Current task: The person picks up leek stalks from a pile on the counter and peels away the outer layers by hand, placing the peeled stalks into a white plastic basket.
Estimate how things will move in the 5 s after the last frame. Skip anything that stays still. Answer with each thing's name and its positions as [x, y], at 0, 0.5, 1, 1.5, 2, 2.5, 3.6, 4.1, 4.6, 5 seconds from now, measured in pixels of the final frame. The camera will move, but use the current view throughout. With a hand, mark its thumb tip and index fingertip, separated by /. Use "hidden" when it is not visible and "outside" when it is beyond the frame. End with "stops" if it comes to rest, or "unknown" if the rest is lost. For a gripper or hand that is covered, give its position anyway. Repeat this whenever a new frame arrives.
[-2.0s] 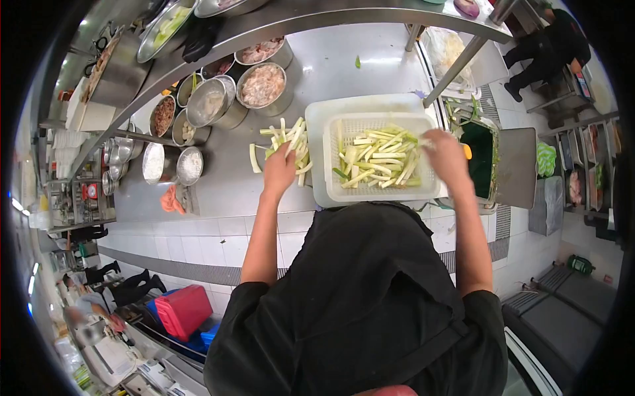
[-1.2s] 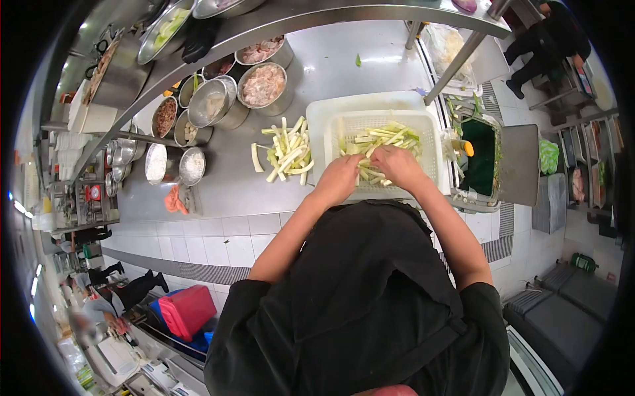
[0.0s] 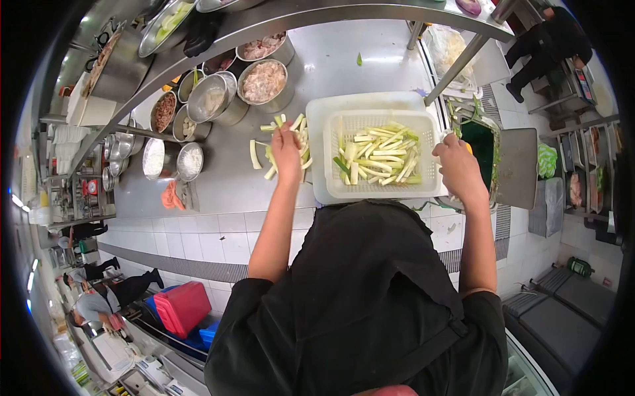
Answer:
white leek stalk with green tip: hidden hidden [359, 141] [386, 150] [275, 150] hidden hidden hidden hidden hidden
left hand: [283, 124]/[294, 125] [325, 144]/[322, 130] [363, 141]/[363, 135] [365, 146]/[358, 144] [280, 145]/[278, 143] [343, 164]/[341, 152] [365, 150]/[362, 148] [356, 152]/[349, 153] [350, 149]/[348, 148] [350, 153]/[346, 153]
right hand: [443, 159]/[438, 152] [370, 154]/[371, 149] [364, 151]/[370, 147] [411, 124]/[408, 128] [405, 143]/[406, 132] [362, 153]/[364, 145] [366, 159]/[364, 140] [357, 158]/[353, 137] [355, 156]/[348, 130] [369, 141]/[363, 132]

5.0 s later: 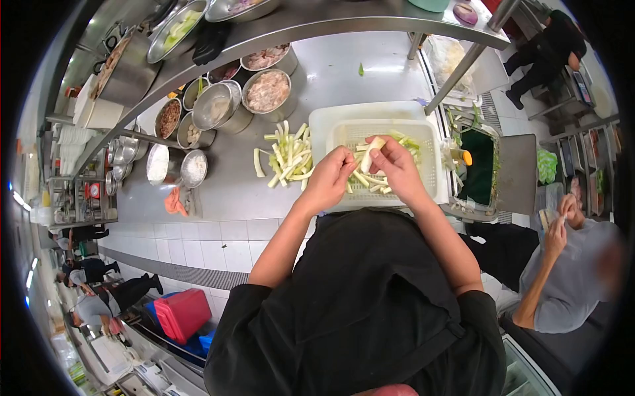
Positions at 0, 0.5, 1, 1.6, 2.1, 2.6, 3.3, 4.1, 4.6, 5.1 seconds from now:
thick curved leek stalk: [371, 153] [404, 140] [391, 153] [319, 140] hidden hidden hidden hidden hidden hidden
straight pale leek stalk: hidden hidden hidden hidden hidden hidden hidden hidden [372, 158] [366, 137]
left hand: [352, 161]/[348, 161] [357, 165]/[353, 159] [385, 160]/[387, 147] [333, 143]/[332, 136] [300, 157]/[286, 141] [368, 155]/[369, 144] [375, 137]/[382, 146] [334, 148]/[334, 135] [364, 157]/[363, 143] [369, 145]/[373, 149]
right hand: [370, 149]/[365, 141] [407, 139]/[407, 121] [394, 150]/[389, 137] [424, 153]/[425, 143] [394, 145]/[392, 140] [382, 156]/[387, 157] [390, 162]/[394, 163] [390, 149]/[389, 145] [386, 159]/[388, 155] [388, 170]/[389, 169]

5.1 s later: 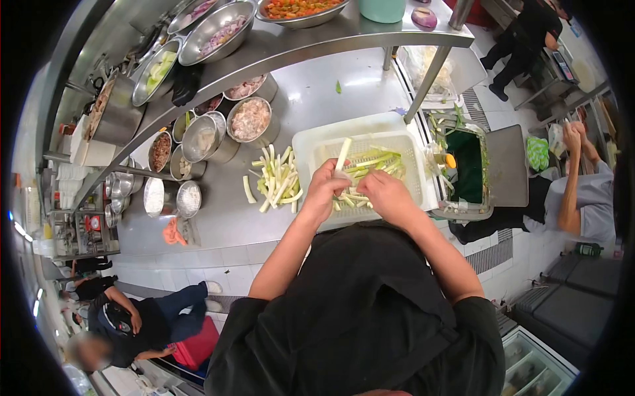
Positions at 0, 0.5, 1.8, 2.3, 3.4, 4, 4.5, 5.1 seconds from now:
straight pale leek stalk: [342, 156] [266, 163] hidden hidden hidden hidden hidden hidden
leek stalk with green end: hidden hidden [366, 168] [363, 178] [352, 173] [325, 169] [318, 170] [274, 172]
left hand: [345, 164]/[351, 167] [276, 175]/[270, 166] [358, 169]/[366, 162] [356, 163]/[365, 168] [356, 172]/[356, 150] [314, 156]/[326, 164] [324, 165]/[319, 163] [280, 171]/[268, 156]
right hand: [366, 185]/[367, 184] [436, 164]/[429, 153] [461, 147]/[463, 134] [368, 167]/[367, 155] [357, 178]/[359, 171] [396, 146]/[397, 149] [348, 180]/[345, 170] [349, 175]/[348, 171]

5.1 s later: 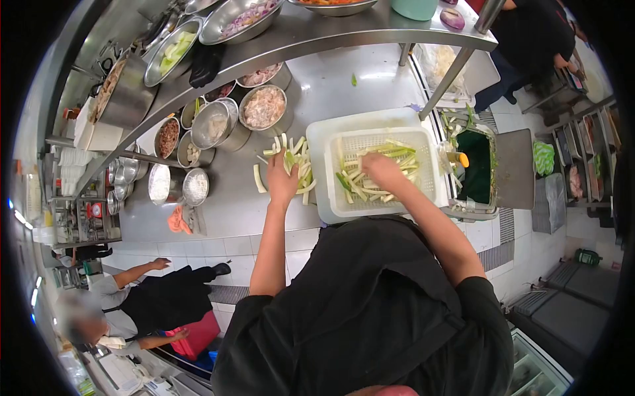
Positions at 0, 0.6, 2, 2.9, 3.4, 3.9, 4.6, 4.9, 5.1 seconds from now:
white leek stalk: hidden hidden [364, 162] [351, 172] [261, 150] hidden hidden hidden hidden
pale leek stalk: hidden hidden hidden hidden hidden [362, 164] [334, 155] hidden hidden
left hand: [295, 161]/[282, 145] [374, 178]/[372, 173] [355, 167]/[363, 166] [355, 168]/[358, 172] [263, 153]/[272, 160] [349, 166]/[352, 174] [330, 166]/[333, 145] [293, 174]/[287, 160] [312, 169]/[307, 151]
right hand: [365, 168]/[364, 164] [372, 180]/[369, 171] [374, 168]/[373, 162] [356, 170]/[353, 164] [454, 150]/[459, 150] [356, 169]/[358, 167] [348, 170]/[342, 168] [356, 183]/[348, 178] [359, 181]/[355, 176]

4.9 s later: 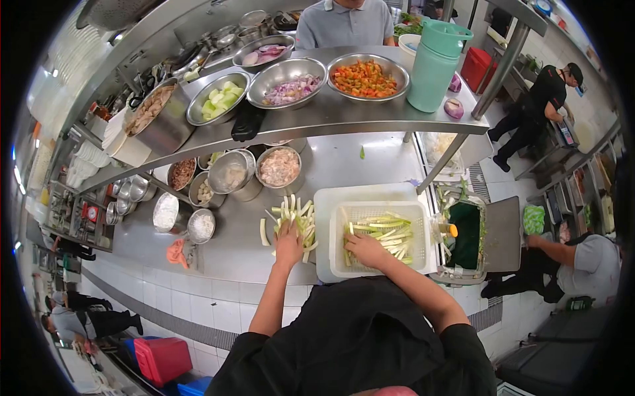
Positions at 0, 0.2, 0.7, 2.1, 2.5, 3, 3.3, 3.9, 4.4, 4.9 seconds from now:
thin pale leek stalk: hidden hidden [388, 234] [378, 236] [368, 229] [292, 205] hidden hidden hidden hidden
left hand: [298, 234]/[295, 220] [319, 231]/[316, 215] [387, 246]/[389, 233] [374, 242]/[374, 242] [379, 239]/[379, 230] [291, 204]/[297, 203] [305, 220]/[301, 209] [369, 234]/[370, 230] [374, 231]/[376, 226] [378, 217]/[380, 212]
right hand: [354, 248]/[347, 243] [358, 246]/[354, 242] [394, 224]/[394, 224] [388, 219]/[393, 227] [374, 239]/[378, 237] [415, 240]/[413, 232] [391, 255]/[386, 246] [383, 240]/[382, 235] [381, 232]/[380, 230] [389, 224]/[380, 223]

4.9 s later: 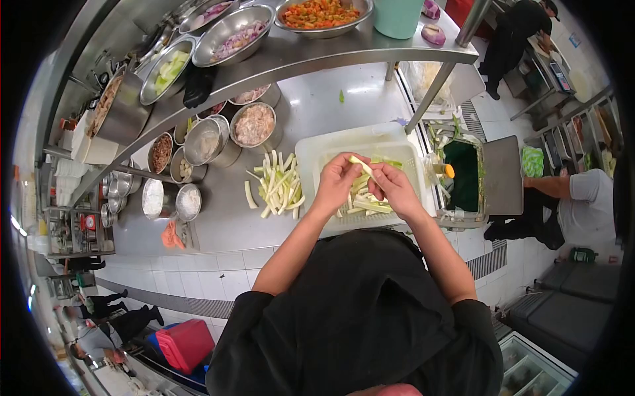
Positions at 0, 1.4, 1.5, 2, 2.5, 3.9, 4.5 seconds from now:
slender white and green leek stalk: hidden hidden hidden hidden [369, 173] [372, 197] [288, 173]
left hand: [361, 162]/[363, 156] [286, 188]/[283, 173] [291, 186]/[288, 171] [317, 184]/[320, 171] [359, 187]/[360, 173] [331, 169]/[328, 159] [289, 179]/[285, 169]
right hand: [374, 168]/[364, 168] [345, 186]/[346, 177] [347, 186]/[347, 177] [339, 206]/[337, 202] [370, 167]/[374, 152] [369, 204]/[365, 182] [357, 184]/[357, 175]

